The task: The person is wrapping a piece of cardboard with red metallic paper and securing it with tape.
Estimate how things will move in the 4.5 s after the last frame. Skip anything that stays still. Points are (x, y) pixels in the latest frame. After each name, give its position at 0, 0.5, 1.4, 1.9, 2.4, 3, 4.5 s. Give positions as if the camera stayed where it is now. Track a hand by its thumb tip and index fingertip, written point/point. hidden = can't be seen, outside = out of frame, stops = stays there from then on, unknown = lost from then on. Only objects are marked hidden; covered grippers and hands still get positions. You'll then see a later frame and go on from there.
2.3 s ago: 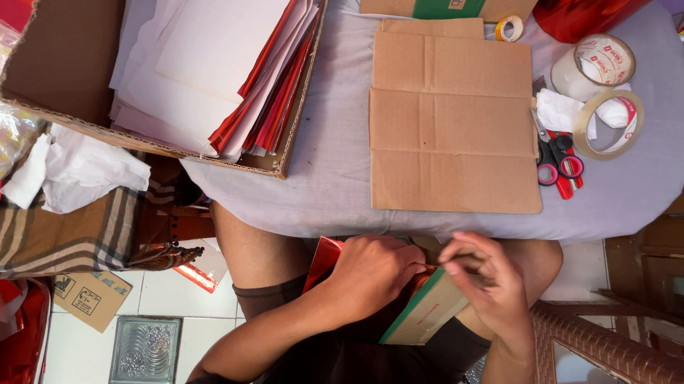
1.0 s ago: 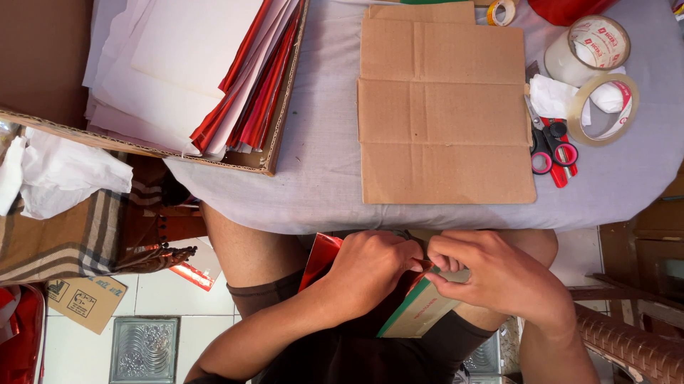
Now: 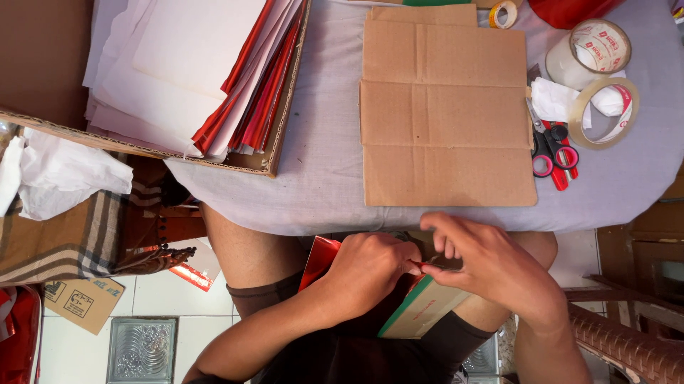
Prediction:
left hand: (409, 267)/(405, 268) (410, 268)/(407, 265) (380, 261)/(374, 259) (376, 268)/(372, 260) (418, 275)/(403, 272) (416, 270)/(402, 265) (410, 275)/(400, 269)
right hand: (432, 276)/(432, 232) (435, 276)/(436, 264) (443, 277)/(446, 270) (435, 276)/(442, 269) (434, 278)/(438, 272) (431, 288)/(436, 283) (440, 282)/(462, 266)

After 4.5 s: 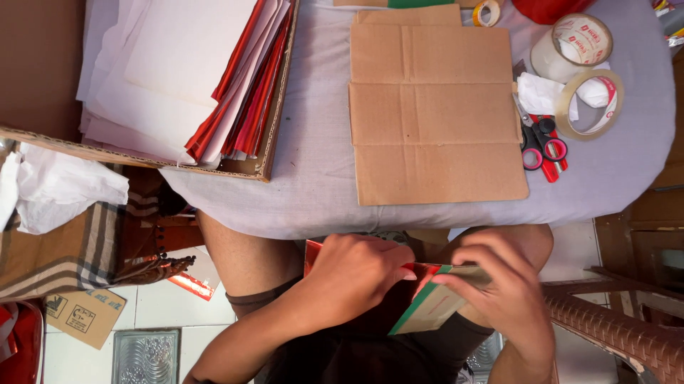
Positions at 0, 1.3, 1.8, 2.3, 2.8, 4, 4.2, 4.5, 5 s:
cardboard piece wrapped in red metallic paper: (395, 301) (407, 138) (410, 126) (406, 120) (409, 118) (480, 152) (487, 248) (449, 309) (418, 325)
left hand: (407, 272)/(397, 267) (399, 246)/(431, 199) (396, 228)/(415, 186) (410, 232)/(430, 180) (413, 228)/(431, 177) (482, 339)/(489, 275) (489, 359)/(501, 348) (453, 308)/(452, 255) (419, 294)/(415, 289)
right hand: (438, 280)/(458, 262) (458, 259)/(455, 246) (437, 247)/(427, 231) (436, 236)/(431, 229) (480, 254)/(479, 247) (552, 241)/(629, 237) (614, 290)/(658, 285) (475, 283)/(515, 255) (455, 290)/(458, 283)

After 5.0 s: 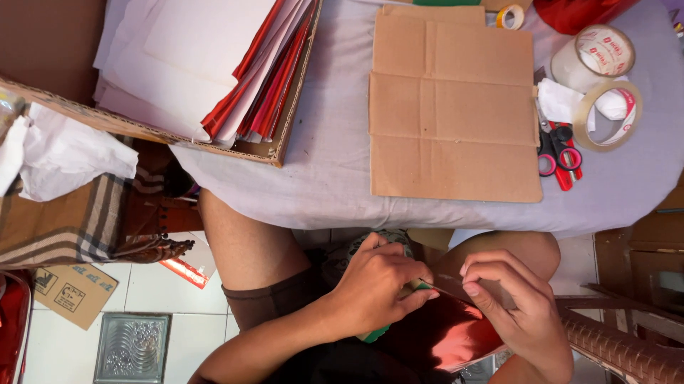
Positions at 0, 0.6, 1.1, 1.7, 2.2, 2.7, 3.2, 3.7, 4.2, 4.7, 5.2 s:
left hand: (427, 292)/(423, 285) (423, 283)/(423, 281) (424, 302)/(429, 270) (442, 290)/(429, 273) (436, 281)/(429, 276) (430, 279)/(424, 274) (429, 287)/(424, 274) (425, 280)/(417, 280) (427, 279)/(418, 277) (425, 282)/(418, 280) (417, 284)/(437, 271)
right hand: (465, 288)/(468, 282) (465, 297)/(469, 289) (450, 279)/(456, 274) (453, 273)/(456, 269) (455, 272)/(459, 269) (445, 292)/(446, 274) (447, 287)/(449, 277) (446, 286)/(462, 250) (439, 284)/(437, 274) (440, 287)/(439, 275) (447, 297)/(440, 283)

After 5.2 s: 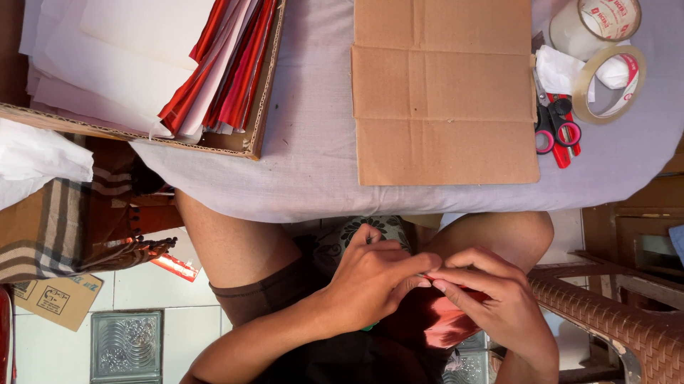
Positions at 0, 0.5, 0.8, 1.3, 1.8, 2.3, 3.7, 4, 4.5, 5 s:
cardboard piece wrapped in red metallic paper: (415, 309) (415, 310) (421, 303) (408, 290) (379, 340) (390, 344) (389, 337) (395, 327) (394, 322) (387, 329)
left hand: (411, 277)/(431, 264) (415, 274)/(423, 272) (408, 270)/(409, 268) (392, 276)/(384, 268) (342, 330)/(353, 325) (359, 321)/(360, 312) (387, 306)/(374, 289) (409, 286)/(397, 273) (406, 284)/(418, 266) (398, 283)/(410, 269)
right hand: (442, 289)/(435, 275) (443, 301)/(445, 284) (481, 299)/(478, 272) (502, 255)/(484, 241) (428, 244)/(423, 225) (408, 234)/(401, 217) (498, 271)/(493, 265) (469, 294)/(467, 294) (456, 292)/(460, 281) (458, 293)/(462, 287)

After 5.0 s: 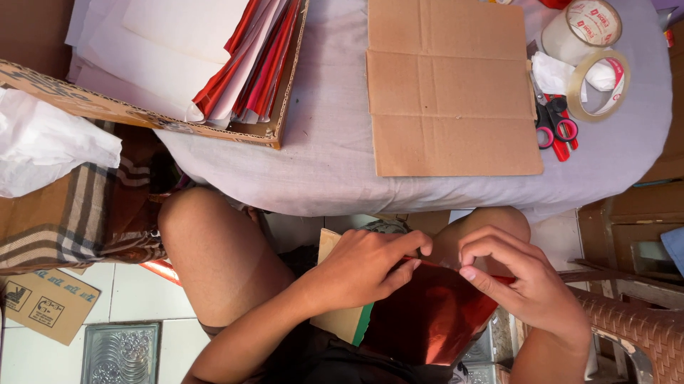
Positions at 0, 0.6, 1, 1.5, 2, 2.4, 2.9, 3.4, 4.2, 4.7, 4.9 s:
left hand: (409, 265)/(420, 250) (414, 264)/(418, 258) (419, 261)/(420, 255) (410, 283)/(423, 222) (413, 276)/(419, 247) (419, 272)/(408, 250) (419, 271)/(407, 254) (421, 276)/(409, 261) (415, 270)/(403, 255) (420, 276)/(418, 267) (421, 276)/(433, 266)
right hand: (464, 275)/(468, 268) (455, 263)/(452, 231) (453, 263)/(469, 212) (479, 263)/(494, 220) (455, 276)/(435, 236) (460, 275)/(441, 235) (460, 287)/(438, 239) (456, 282)/(434, 233) (447, 281)/(458, 272) (445, 277)/(446, 276) (446, 277)/(446, 271)

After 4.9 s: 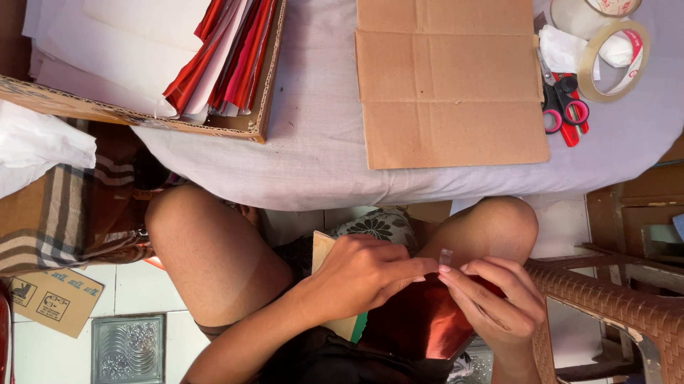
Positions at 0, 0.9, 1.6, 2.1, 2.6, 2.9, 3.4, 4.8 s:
cardboard piece wrapped in red metallic paper: (400, 309) (399, 318) (393, 303) (380, 307) (362, 295) (362, 295) (365, 296) (383, 301)
left hand: (418, 273)/(431, 262) (420, 289)/(429, 277) (416, 274)/(427, 265) (389, 278)/(402, 271) (374, 263)/(385, 256) (375, 263)/(386, 254) (379, 263)/(389, 253) (401, 267)/(416, 254)
right hand: (446, 272)/(446, 266) (451, 310)/(467, 308) (448, 298)/(450, 251) (413, 226)/(417, 203) (385, 195)/(386, 194) (386, 195)/(387, 194) (436, 206)/(437, 197) (461, 289)/(461, 237)

